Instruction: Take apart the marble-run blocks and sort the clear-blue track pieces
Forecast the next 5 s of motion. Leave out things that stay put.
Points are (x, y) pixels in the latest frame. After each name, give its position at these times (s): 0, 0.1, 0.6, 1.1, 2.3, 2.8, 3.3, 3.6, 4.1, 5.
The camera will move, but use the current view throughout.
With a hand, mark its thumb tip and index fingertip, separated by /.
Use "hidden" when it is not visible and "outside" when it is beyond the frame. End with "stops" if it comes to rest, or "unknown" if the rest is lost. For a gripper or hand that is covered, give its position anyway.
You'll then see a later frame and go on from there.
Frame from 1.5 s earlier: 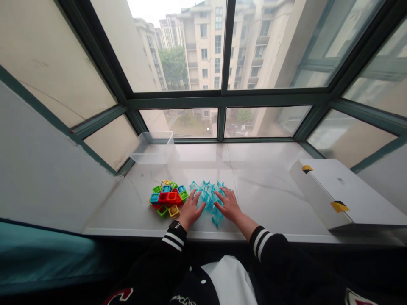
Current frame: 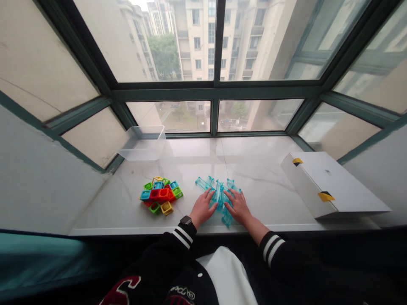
straight clear-blue track piece: hidden hidden hidden (202, 203) (200, 202) (197, 203) (206, 199) (213, 195) (223, 186) (226, 186)
left hand: (216, 203)/(215, 192) (215, 203)/(213, 191) (208, 200)/(206, 189) (199, 219)/(194, 203) (193, 214)/(196, 207) (185, 209)/(190, 212) unknown
right hand: (225, 202)/(224, 192) (224, 202)/(223, 191) (222, 200)/(221, 189) (241, 208)/(239, 198) (239, 208)/(237, 200) (238, 209)/(237, 201) (240, 203)/(240, 196) (224, 209)/(222, 194) (222, 209)/(224, 193) (235, 203)/(231, 203)

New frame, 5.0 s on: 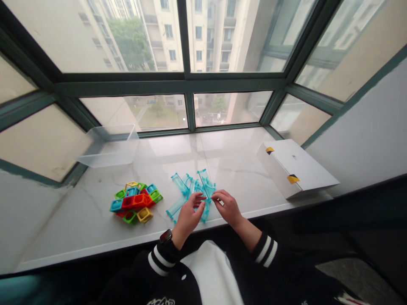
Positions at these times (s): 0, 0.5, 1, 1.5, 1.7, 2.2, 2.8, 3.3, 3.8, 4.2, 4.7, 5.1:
straight clear-blue track piece: (205, 183) (224, 176) (217, 175) stops
curved clear-blue track piece: hidden hidden hidden hidden hidden hidden hidden (200, 186) (199, 181) (199, 204) (197, 205) (195, 208)
left hand: (204, 201)/(203, 195) (179, 202)/(179, 199) (176, 204)/(177, 202) (178, 205)/(179, 203) (178, 206)/(179, 204) (179, 206)/(180, 205) (178, 206)/(179, 205) (187, 213)/(183, 201) (190, 212)/(186, 199) (186, 201)/(190, 196) (189, 203)/(187, 201) (192, 202)/(189, 202)
right hand: (215, 198)/(211, 199) (231, 188)/(226, 188) (224, 187)/(219, 185) (222, 187)/(218, 186) (221, 187)/(218, 186) (221, 188)/(217, 185) (210, 187)/(209, 181) (205, 189)/(205, 184) (205, 186)/(203, 180) (207, 208)/(202, 201) (207, 204)/(204, 188) (196, 217)/(193, 206)

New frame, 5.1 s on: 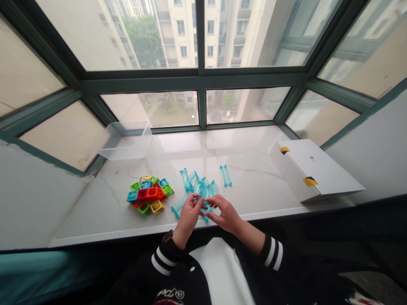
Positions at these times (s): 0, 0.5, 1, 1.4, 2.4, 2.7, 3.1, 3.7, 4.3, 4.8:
curved clear-blue track piece: (206, 204) (213, 188) (243, 174) (241, 172) stops
left hand: (203, 198)/(200, 198) (209, 203)/(210, 199) (209, 201)/(211, 196) (210, 201)/(211, 195) (210, 201)/(210, 196) (209, 201)/(209, 197) stops
right hand: (207, 213)/(205, 202) (217, 202)/(217, 201) (243, 186)/(243, 186) (243, 182)/(241, 181) (240, 184)/(239, 183) (241, 183)/(239, 181) (227, 189)/(227, 181) (226, 190)/(225, 184) (226, 191)/(224, 185) (241, 185)/(240, 179)

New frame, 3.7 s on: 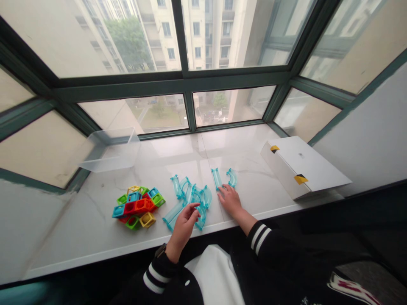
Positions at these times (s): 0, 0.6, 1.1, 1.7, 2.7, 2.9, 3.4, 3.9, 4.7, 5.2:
curved clear-blue track piece: hidden hidden hidden hidden hidden (201, 204) (199, 206) (200, 203) (199, 199) (210, 188)
left hand: (198, 210)/(200, 205) (199, 210)/(200, 206) (198, 211)/(199, 206) (197, 210)/(198, 206) (178, 209)/(178, 203) (179, 213)/(178, 206) (189, 218)/(192, 211) (190, 218)/(192, 210) (197, 210)/(197, 208) (212, 201)/(211, 199)
right hand: (219, 194)/(218, 188) (220, 195)/(218, 189) (235, 188)/(234, 182) (233, 190)/(231, 184) (225, 202)/(221, 200) (217, 206)/(213, 203) (209, 208)/(204, 206) (210, 205)/(207, 204) (206, 212)/(200, 211) (221, 204)/(215, 202)

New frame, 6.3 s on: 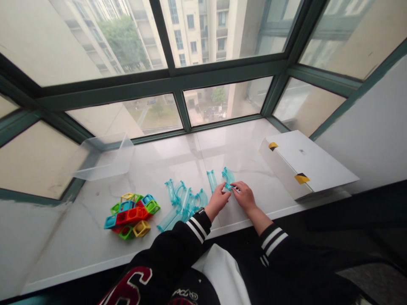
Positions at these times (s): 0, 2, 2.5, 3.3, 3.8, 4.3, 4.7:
right hand: (233, 188)/(230, 186) (233, 189)/(229, 186) (235, 193)/(232, 188) (212, 217)/(207, 210) (210, 219)/(204, 209) (210, 219)/(204, 210) (208, 228)/(199, 218)

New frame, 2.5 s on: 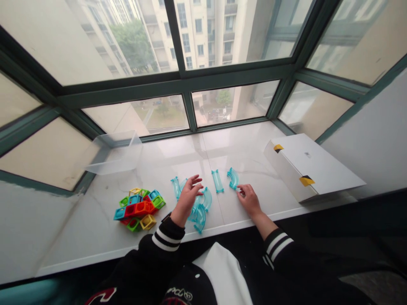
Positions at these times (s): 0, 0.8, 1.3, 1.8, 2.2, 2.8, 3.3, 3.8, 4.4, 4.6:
sloped clear-blue track piece: hidden (189, 201) (189, 201) (190, 203) (190, 204) (189, 200) (191, 197) (193, 199) (202, 214) (201, 212)
left hand: (201, 184)/(199, 177) (181, 219)/(181, 214) (192, 217)/(191, 215) (188, 215)/(188, 217) (193, 218)/(193, 217) (188, 213)/(190, 217) (187, 213)/(190, 210) (188, 217)/(190, 215) (186, 219)/(188, 217) (179, 216)/(186, 211)
right hand: (239, 192)/(236, 188) (215, 214)/(211, 208) (214, 216)/(208, 207) (214, 216)/(209, 208) (212, 225)/(204, 214) (211, 225)/(204, 216) (212, 225)/(204, 215) (208, 217)/(206, 201) (212, 214)/(210, 202) (213, 214)/(213, 205)

